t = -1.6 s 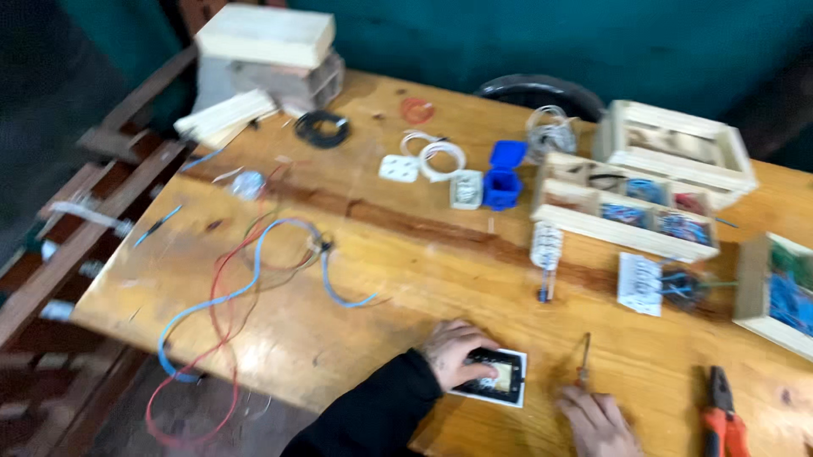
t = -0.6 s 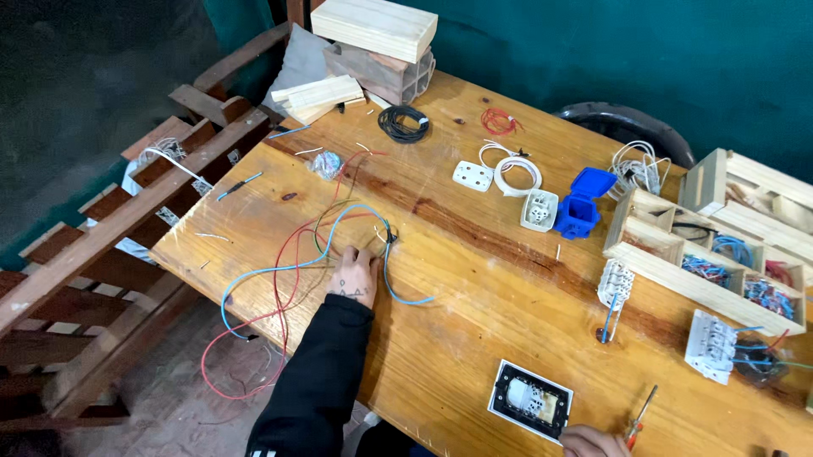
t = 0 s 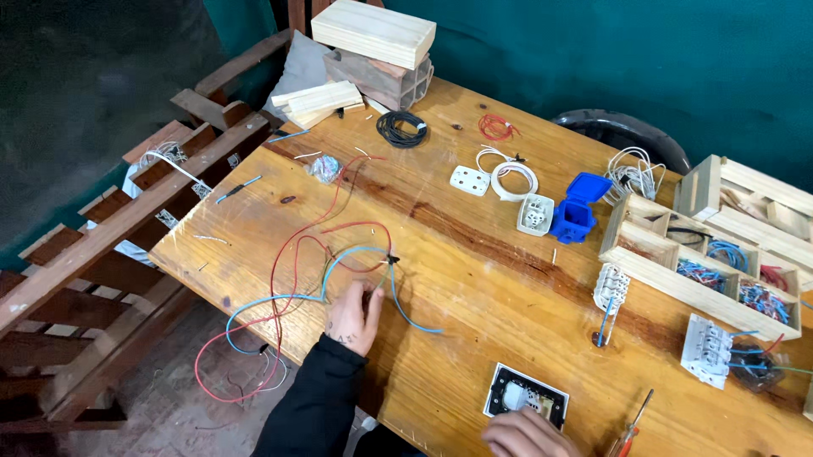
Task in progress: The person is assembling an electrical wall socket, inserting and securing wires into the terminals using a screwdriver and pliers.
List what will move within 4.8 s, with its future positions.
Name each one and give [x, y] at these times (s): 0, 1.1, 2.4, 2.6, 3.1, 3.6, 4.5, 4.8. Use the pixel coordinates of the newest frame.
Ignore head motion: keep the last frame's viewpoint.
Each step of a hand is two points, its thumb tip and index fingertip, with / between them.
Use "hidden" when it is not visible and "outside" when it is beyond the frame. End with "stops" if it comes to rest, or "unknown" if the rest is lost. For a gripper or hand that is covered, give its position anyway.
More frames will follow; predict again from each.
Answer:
bundle of long red, blue and green wires: [309, 298] [352, 320] [366, 314] [363, 320] [360, 315] [354, 318] [356, 313] [346, 311]
orange and grey combination pliers: outside outside [588, 430] [576, 426] [560, 416] [559, 416] [529, 390] [531, 391]
left hand: [381, 292]/[372, 294] [521, 412]/[527, 400] [544, 390]/[550, 378] [543, 390]/[547, 389] [535, 384]/[535, 384] [531, 385]/[526, 383] [501, 357]/[501, 359] [446, 283]/[446, 270]
right hand: [488, 434]/[487, 438] [545, 391]/[533, 383] outside/[568, 434] outside/[558, 422] outside/[550, 444] [559, 456]/[550, 439] [507, 409]/[534, 400] [514, 415]/[530, 407]

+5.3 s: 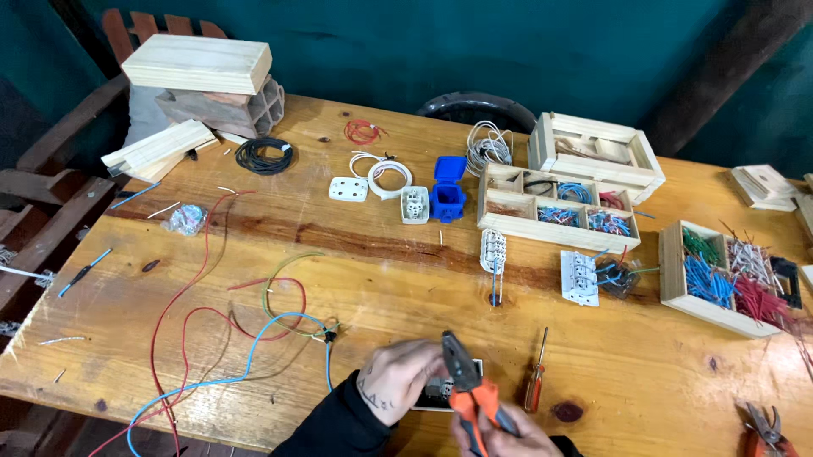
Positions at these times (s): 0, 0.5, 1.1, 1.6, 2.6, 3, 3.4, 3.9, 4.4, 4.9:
short green-yellow wire piece: hidden [445, 342] [482, 365] [514, 396] [492, 364] [495, 369] [496, 351] [487, 344] [503, 354] hidden
orange and grey combination pliers: [473, 394] [642, 381] [652, 386] [664, 403] stops
orange spring-loaded wire stripper: [769, 435] [769, 435] [769, 435] [769, 435] [769, 435] [769, 435] [771, 453] outside [548, 373] [515, 362]
left hand: [438, 357]/[441, 359] [445, 359]/[461, 345] [480, 381]/[487, 390] [512, 412]/[517, 415] [485, 379]/[496, 373] [488, 377]/[498, 382] [493, 365]/[495, 372] [484, 358]/[498, 363] [498, 365]/[507, 353] [490, 363]/[494, 361]
right hand: [494, 435]/[465, 412] [623, 416]/[648, 411] [625, 410]/[646, 402] [525, 391]/[522, 384] [590, 391]/[599, 404] [763, 442]/outside outside outside/[799, 449] [539, 412]/[559, 349] [506, 390]/[526, 337]

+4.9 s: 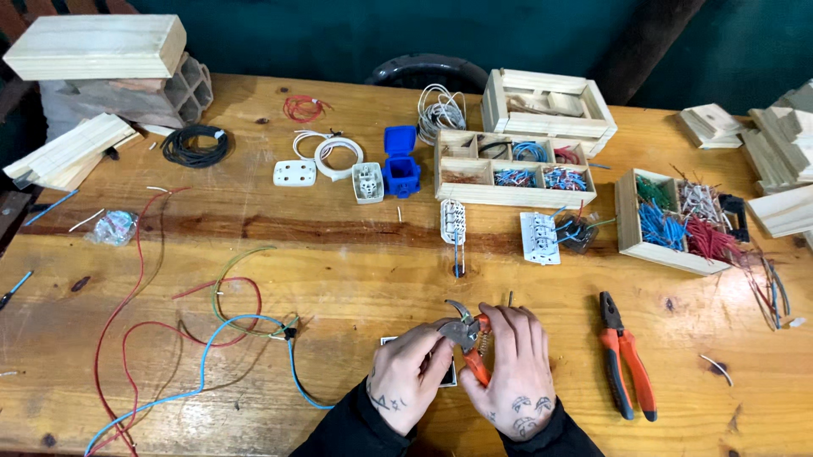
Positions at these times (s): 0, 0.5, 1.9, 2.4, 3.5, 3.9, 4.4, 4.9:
short green-yellow wire piece: hidden hidden [477, 345] [462, 345] [432, 305] [445, 313] [455, 344] [451, 335]
orange spring-loaded wire stripper: [470, 338] [469, 332] [707, 362] stops
left hand: [448, 340]/[452, 337] [447, 340]/[451, 325] [469, 363]/[470, 355] [451, 354]/[465, 363] [422, 315]/[424, 310] [436, 326]/[441, 321] [441, 349]/[459, 352] [444, 342]/[446, 335]
right hand: [469, 363]/[483, 308] [471, 342]/[482, 325] [535, 353]/[524, 327] [535, 319]/[527, 316] [529, 173]/[528, 162] [457, 323]/[453, 306] [472, 333]/[464, 333] [473, 331]/[464, 330]

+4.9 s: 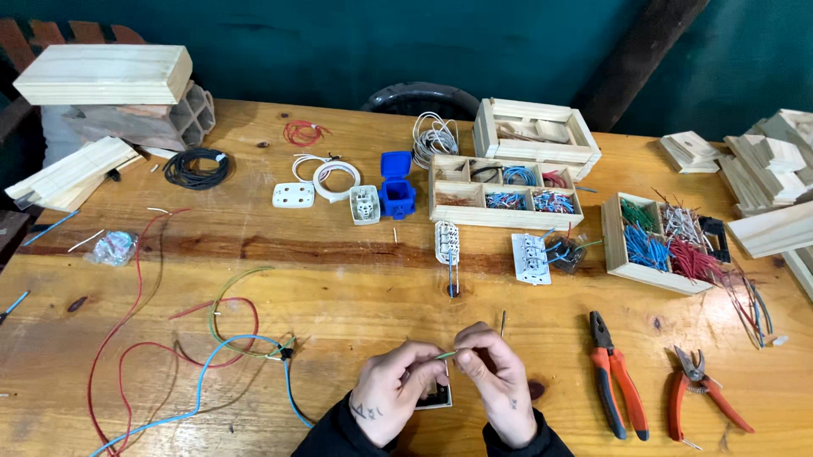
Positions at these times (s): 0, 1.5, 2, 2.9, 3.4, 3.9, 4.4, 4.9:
short green-yellow wire piece: [446, 355] [452, 344] [451, 342] [450, 339] hidden hidden hidden [454, 334]
orange spring-loaded wire stripper: [696, 382] [601, 390] [469, 366] [484, 362] [466, 360] [463, 353] [463, 351] [453, 360]
left hand: [439, 363]/[441, 356] [453, 358]/[453, 355] [445, 357]/[455, 344] [438, 349]/[452, 330] [443, 356]/[452, 338] [443, 347]/[445, 341] [444, 348]/[446, 346] [439, 347]/[454, 332]
right hand: [467, 352]/[459, 351] [605, 377]/[595, 355] [475, 395]/[477, 339] [473, 383]/[482, 337] [466, 387]/[476, 335] [465, 378]/[473, 331] [462, 357]/[477, 342] [438, 410]/[466, 341]

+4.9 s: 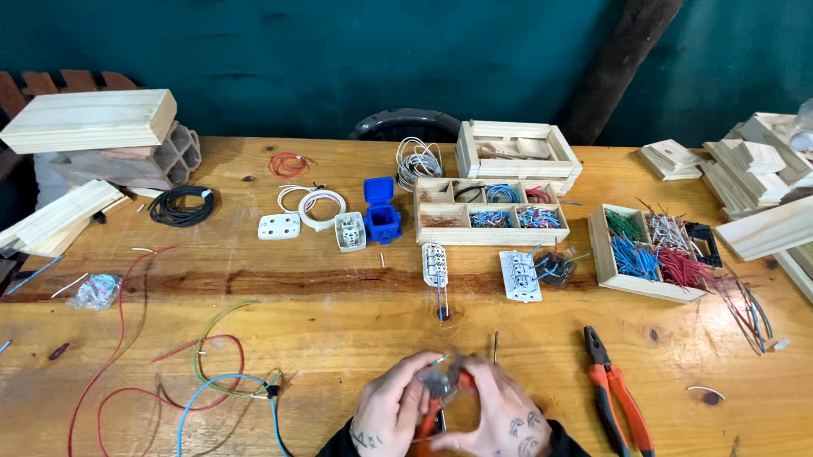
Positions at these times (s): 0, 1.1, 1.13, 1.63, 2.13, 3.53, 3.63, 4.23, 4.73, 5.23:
short green-yellow wire piece: [440, 361] [465, 382] [467, 383] [457, 396] [432, 397] [440, 383] [438, 381] [431, 395] [440, 396] [451, 399]
orange spring-loaded wire stripper: [442, 387] [701, 412] stops
left hand: [424, 375]/[439, 358] [450, 389]/[457, 379] [450, 390]/[458, 380] [445, 402]/[453, 393] [423, 397]/[432, 394] [425, 380]/[437, 432] [435, 386]/[435, 394] [422, 395]/[436, 400] [434, 403]/[438, 428] [446, 401]/[454, 420]
right hand: [430, 442]/[456, 366] [640, 383]/[639, 368] [606, 390]/[604, 370] [469, 392]/[470, 394] [542, 313]/[538, 330] [455, 374]/[451, 385] [455, 372]/[450, 381] [440, 384]/[439, 392] [448, 391]/[445, 399] [459, 391]/[457, 401]

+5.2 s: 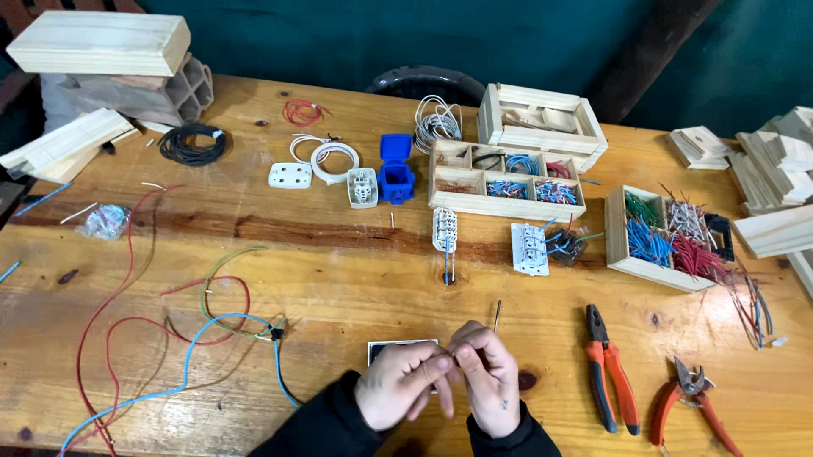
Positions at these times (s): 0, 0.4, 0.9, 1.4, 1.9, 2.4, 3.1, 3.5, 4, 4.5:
black and white wall socket: [396, 355] [396, 355] [396, 355] [402, 366] [410, 356] [430, 350] [436, 356] [435, 356] [435, 356] [426, 355]
short green-yellow wire piece: [452, 357] [438, 390] [451, 357] [444, 360] [439, 362] [486, 362] [487, 379] [488, 378] [473, 378] [460, 365]
left hand: [447, 358]/[452, 376] [433, 379]/[444, 407] [441, 364]/[441, 392] [416, 408]/[393, 383] [416, 367]/[412, 345] [431, 374]/[438, 348] [445, 378]/[447, 356] [445, 375]/[447, 353] [446, 375]/[447, 350] [438, 368]/[422, 322]
right hand: [461, 349]/[458, 359] [475, 351]/[461, 359] [455, 387]/[447, 366] [440, 361]/[430, 345] [449, 364]/[440, 352] [483, 366]/[470, 361] [481, 377]/[467, 371] [481, 375]/[466, 370] [468, 376]/[456, 364] [456, 365]/[443, 355]

